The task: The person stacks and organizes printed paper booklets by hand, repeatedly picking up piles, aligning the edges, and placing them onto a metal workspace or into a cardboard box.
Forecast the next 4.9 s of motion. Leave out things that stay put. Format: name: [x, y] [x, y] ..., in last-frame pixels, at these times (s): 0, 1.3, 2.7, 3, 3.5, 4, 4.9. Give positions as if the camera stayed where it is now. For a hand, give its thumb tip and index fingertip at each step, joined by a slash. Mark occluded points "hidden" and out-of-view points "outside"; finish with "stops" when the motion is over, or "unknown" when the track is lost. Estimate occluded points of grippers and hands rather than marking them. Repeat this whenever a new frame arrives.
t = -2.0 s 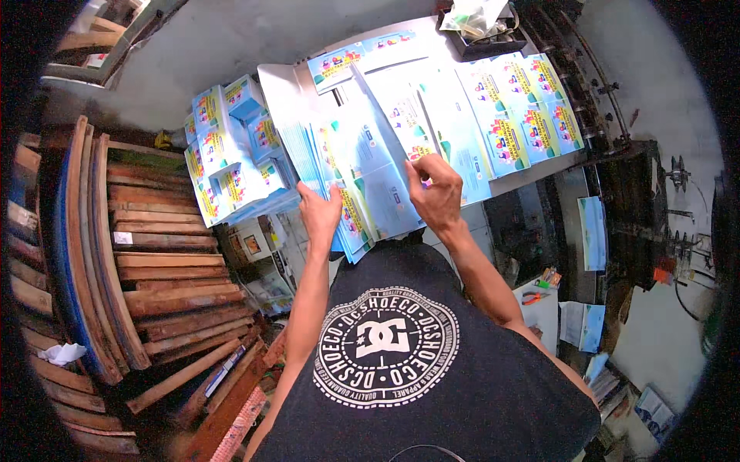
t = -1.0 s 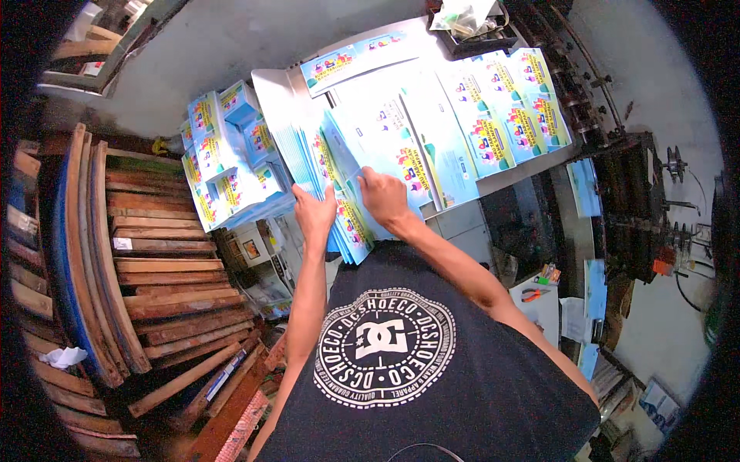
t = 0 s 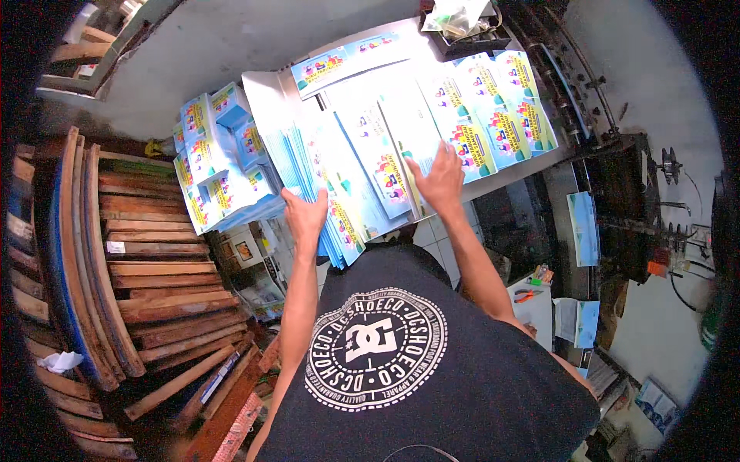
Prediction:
blue printed booklet: hidden hidden [404, 157] [439, 134] [432, 143] [427, 148] hidden
right hand: [407, 163]/[440, 144] [382, 176]/[383, 159] [416, 158]/[420, 168] [476, 136]/[470, 140] [446, 138]/[459, 128] [399, 166]/[443, 134] [353, 191]/[353, 179]

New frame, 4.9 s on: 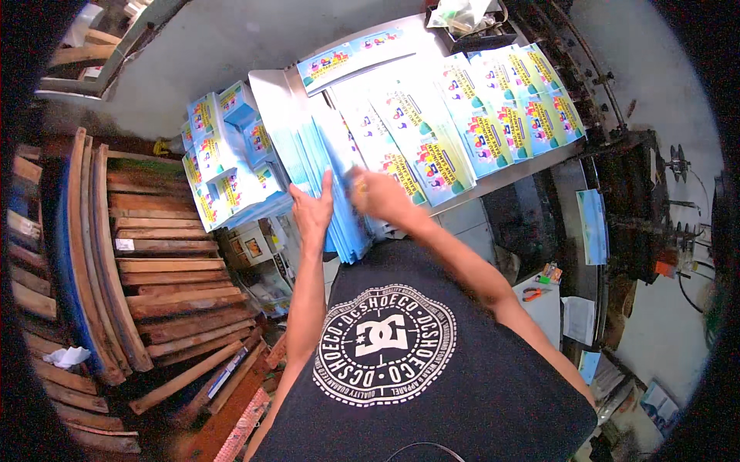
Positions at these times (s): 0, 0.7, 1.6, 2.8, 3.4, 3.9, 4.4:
blue printed booklet: hidden hidden hidden hidden [364, 163] [366, 164] [336, 196]
right hand: [360, 187]/[361, 175] [373, 177]/[374, 168] [445, 145]/[445, 123] [354, 180]/[359, 149] [336, 206]/[330, 189] [367, 181]/[368, 157] [347, 198]/[341, 184]

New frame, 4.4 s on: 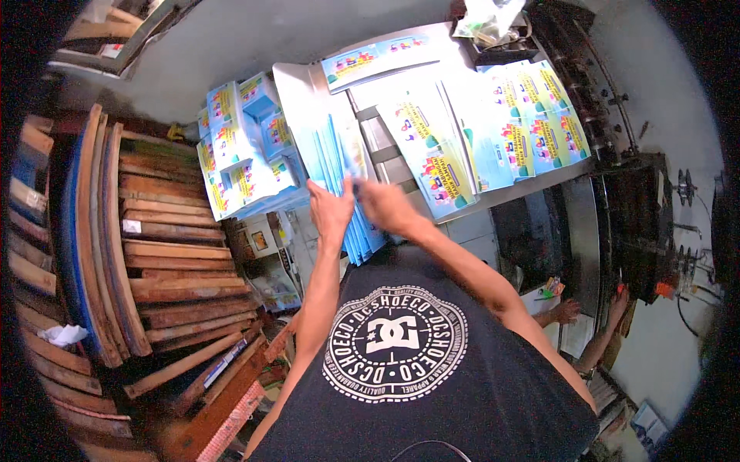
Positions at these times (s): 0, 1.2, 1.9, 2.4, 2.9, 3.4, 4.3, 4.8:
blue printed booklet: hidden hidden hidden [459, 126] [482, 133] [494, 139] hidden hidden
blue printed booklets: hidden hidden hidden hidden hidden hidden [549, 101] [537, 89]
right hand: [370, 194]/[366, 181] [470, 132]/[466, 126] [398, 176]/[412, 149] [492, 133]/[490, 142] [509, 132]/[511, 124] [420, 164]/[454, 136] [565, 110]/[558, 100] [557, 99]/[552, 95]

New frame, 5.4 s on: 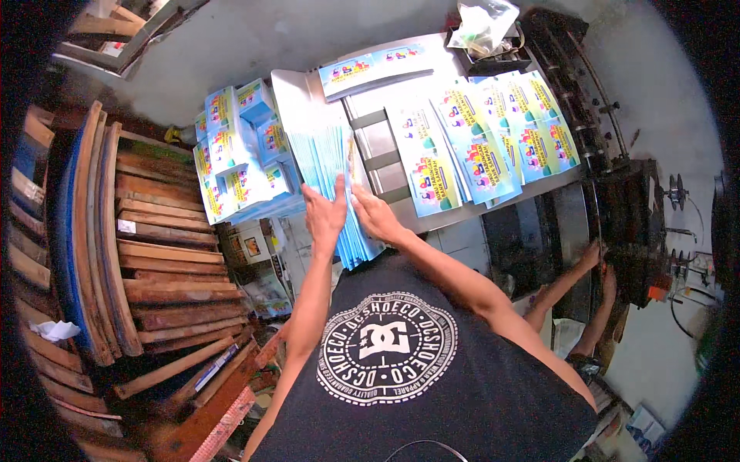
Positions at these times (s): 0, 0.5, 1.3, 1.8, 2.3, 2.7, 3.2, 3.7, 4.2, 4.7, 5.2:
blue printed booklet: [424, 159] [419, 156] [372, 186] hidden hidden hidden hidden hidden hidden hidden hidden
blue printed booklet: [474, 142] [474, 142] [474, 142] [472, 141] [465, 139] [425, 159] [363, 184] hidden hidden hidden hidden
blue printed booklet: hidden hidden hidden hidden hidden hidden [430, 153] [435, 148] [363, 184] hidden hidden
blue printed booklet: hidden hidden hidden hidden hidden hidden hidden hidden [487, 148] [486, 144] [406, 146]
right hand: [355, 202]/[353, 187] [405, 180]/[425, 155] [385, 206]/[381, 183] [462, 151]/[489, 137] [495, 140]/[487, 136] [440, 158]/[436, 153] [364, 192]/[369, 180] [428, 159]/[430, 154] [364, 226]/[361, 202] [473, 156]/[505, 145] [410, 180]/[412, 166]

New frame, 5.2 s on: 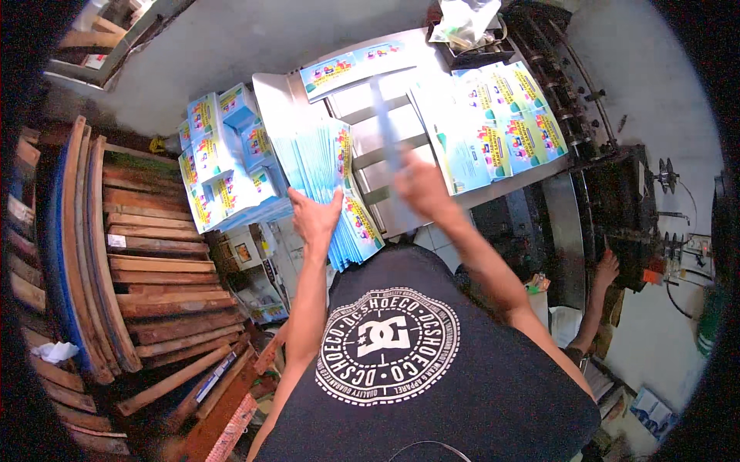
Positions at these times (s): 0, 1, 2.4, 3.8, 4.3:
stack of blue booklets: [330, 194] [384, 144] [427, 155] [440, 146] [434, 152]
left hand: [337, 192]/[286, 191] [385, 155]/[348, 123] [370, 180]/[347, 128] [390, 162]/[359, 109] [388, 168]/[350, 122]
right hand: [396, 179]/[397, 164] [432, 165]/[445, 114] [475, 181]/[494, 136] [488, 188]/[515, 151] [492, 196]/[501, 177]

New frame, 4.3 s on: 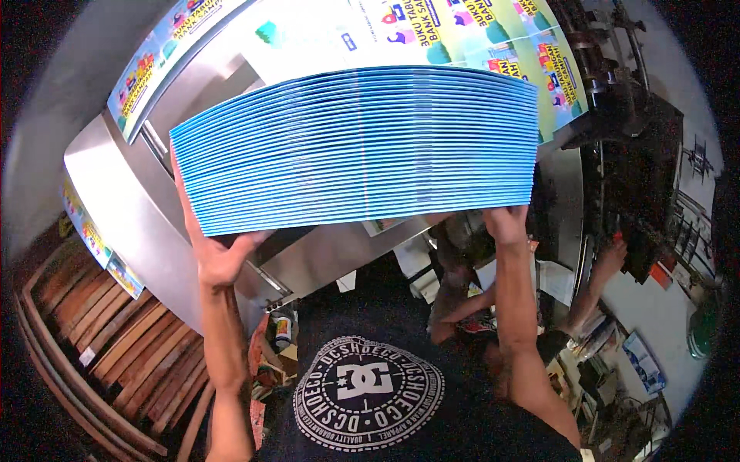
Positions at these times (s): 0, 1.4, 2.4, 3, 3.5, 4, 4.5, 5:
stack of blue booklets: [361, 150] [364, 149] [376, 120] [379, 122] [357, 163] [263, 343] [155, 405] [132, 377]
blue printed booklet: hidden hidden [367, 43] [379, 29] [385, 50] outside [190, 6] [190, 6]
blue printed booklet: hidden hidden hidden hidden hidden [329, 107] [346, 126] [485, 229]
left hand: [266, 231]/[182, 152] [252, 227]/[153, 117] [359, 185]/[348, 33] [355, 184]/[343, 37] [315, 197]/[350, 99] [252, 362]/[212, 350] [210, 441]/[176, 443] [192, 424]/[151, 417]
right hand: [480, 197]/[497, 162] [479, 197]/[528, 105] [496, 211]/[513, 112] [524, 85]/[502, 90] [506, 98]/[489, 96] unknown

